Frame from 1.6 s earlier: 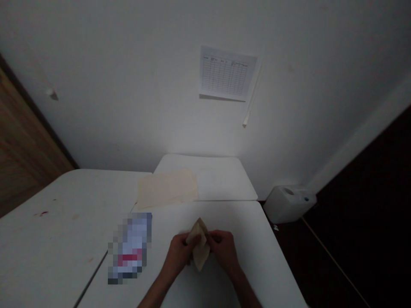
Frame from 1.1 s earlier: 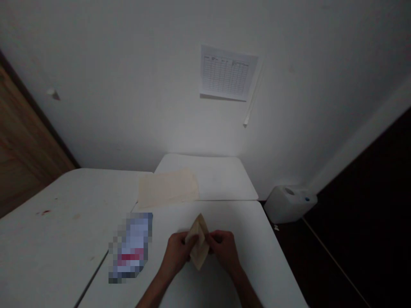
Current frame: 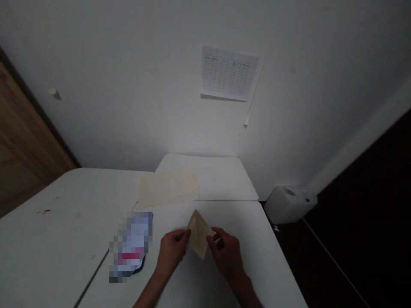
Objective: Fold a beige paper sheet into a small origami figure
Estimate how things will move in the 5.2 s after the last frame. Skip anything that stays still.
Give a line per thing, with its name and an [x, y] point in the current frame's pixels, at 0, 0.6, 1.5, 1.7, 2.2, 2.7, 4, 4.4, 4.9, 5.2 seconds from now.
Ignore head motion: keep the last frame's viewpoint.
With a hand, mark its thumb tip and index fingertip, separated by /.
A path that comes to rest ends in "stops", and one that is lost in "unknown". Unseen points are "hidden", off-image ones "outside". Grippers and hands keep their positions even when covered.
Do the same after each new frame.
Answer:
small folded beige paper figure: [198, 234] [196, 229] [198, 233] [200, 234] [199, 245] [208, 232] [249, 207] stops
left hand: [193, 229]/[192, 239] [187, 223]/[182, 214] [185, 223]/[186, 227] [188, 225]/[187, 223] [195, 234]/[199, 238] [198, 220]/[198, 209] [189, 228]/[191, 223] [179, 199]/[180, 195] [174, 196]/[173, 196] [176, 197]/[175, 199]
right hand: [207, 239]/[208, 231] [207, 251]/[202, 254] [216, 247]/[211, 248] [218, 247]/[212, 247] [218, 246]/[212, 247] [223, 243]/[219, 244] [252, 221]/[253, 215] [253, 224]/[252, 220] [236, 240]/[233, 237] [236, 240]/[232, 238]

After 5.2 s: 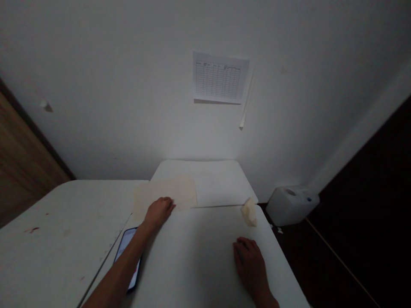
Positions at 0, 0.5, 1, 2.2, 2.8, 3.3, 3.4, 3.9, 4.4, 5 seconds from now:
beige paper sheet: [164, 197] [165, 196] [179, 191] [201, 249] [201, 244] [204, 248] [205, 250] [203, 259] [208, 272] [206, 254]
left hand: [174, 205]/[173, 207] [172, 206]/[172, 208] [181, 197]/[182, 196] [184, 234]/[182, 240] [183, 233]/[182, 233] [184, 239]/[183, 242] [184, 240]/[182, 245] [179, 242]/[184, 240] [189, 245]/[198, 244] [181, 229]/[184, 226]
right hand: [237, 248]/[234, 246] [238, 249]/[234, 247] [235, 241]/[232, 237] [223, 240]/[223, 227] [223, 234]/[225, 233] [226, 239]/[234, 246] [226, 240]/[235, 246] [234, 237]/[228, 237] [214, 252]/[208, 247] [219, 231]/[218, 228]

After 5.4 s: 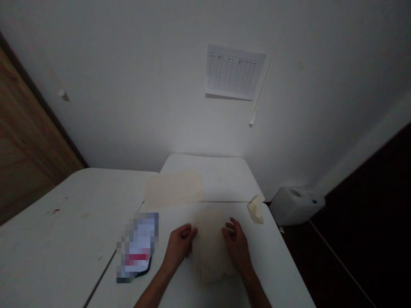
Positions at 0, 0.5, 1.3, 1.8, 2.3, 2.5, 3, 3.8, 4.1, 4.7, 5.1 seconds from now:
beige paper sheet: [212, 245] [203, 254] [210, 249] [208, 249] [207, 249] [209, 249] [210, 245] [211, 248] [211, 249] [206, 247] [214, 255]
left hand: [198, 229]/[197, 233] [196, 225]/[196, 224] [182, 229]/[178, 234] [185, 237]/[178, 245] [185, 238]/[183, 242] [184, 238]/[182, 244] [181, 235]/[177, 239] [183, 233]/[178, 243] [189, 234]/[186, 242] [200, 233]/[198, 239] [206, 243]/[207, 247]
right hand: [225, 228]/[228, 220] [237, 228]/[223, 225] [242, 239]/[243, 247] [230, 243]/[227, 232] [218, 247]/[217, 229] [236, 244]/[238, 231] [241, 234]/[248, 223] [242, 234]/[243, 239] [237, 230]/[230, 235] [215, 249]/[217, 228] [222, 230]/[225, 218]

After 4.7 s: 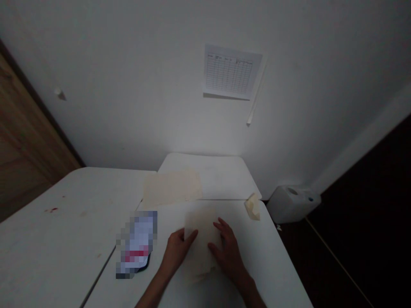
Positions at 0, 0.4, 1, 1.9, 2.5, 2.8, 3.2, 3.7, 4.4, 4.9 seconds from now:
beige paper sheet: [204, 244] [212, 251] [213, 260] [214, 262] [214, 262] [214, 262] [214, 263] [214, 266] [212, 265] [209, 263]
left hand: [198, 230]/[196, 236] [204, 239]/[205, 244] [199, 227]/[197, 229] [197, 229]/[196, 231] [197, 229]/[196, 231] [196, 229]/[196, 232] [196, 229]/[196, 231] [196, 229]/[197, 232] [195, 228]/[195, 232] [193, 227]/[193, 231]
right hand: [213, 245]/[215, 225] [219, 227]/[223, 216] [214, 235]/[219, 223] [214, 234]/[218, 224] [214, 234]/[218, 223] [214, 234]/[218, 224] [214, 234]/[218, 224] [217, 227]/[217, 225] [222, 225]/[223, 230] [222, 223]/[221, 227]

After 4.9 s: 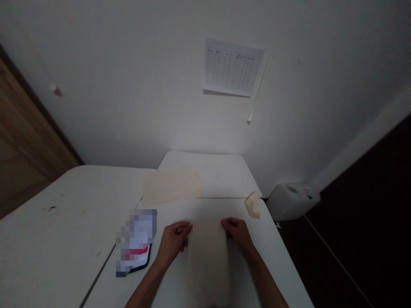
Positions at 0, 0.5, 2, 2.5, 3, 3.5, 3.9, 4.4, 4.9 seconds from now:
beige paper sheet: [209, 261] [207, 260] [203, 249] [203, 250] [203, 249] [203, 249] [203, 249] [209, 244] [207, 237]
left hand: [193, 225]/[193, 229] [193, 223]/[193, 229] [190, 219]/[191, 221] [190, 218]/[191, 221] [191, 218]/[191, 220] [191, 218]/[191, 219] [189, 218]/[189, 214] [197, 259]/[202, 251] [193, 244]/[196, 233]
right hand: [222, 221]/[221, 225] [220, 221]/[220, 225] [221, 237]/[218, 221] [219, 251]/[219, 228] [218, 250]/[217, 247] [219, 282]/[217, 245] [219, 289]/[217, 244] [215, 269]/[217, 241] [214, 249]/[212, 253]

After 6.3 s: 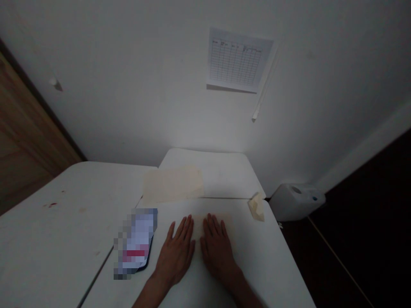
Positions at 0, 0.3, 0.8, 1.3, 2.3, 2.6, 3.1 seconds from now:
left hand: [193, 242]/[196, 222] [193, 242]/[196, 222] [193, 241]/[195, 221] [219, 240]/[221, 222] [197, 237]/[198, 218] stops
right hand: [202, 238]/[203, 220] [196, 236]/[197, 218] [221, 234]/[222, 217] [223, 234]/[222, 218] [212, 235]/[211, 218] [201, 238]/[200, 220] [228, 234]/[227, 217]

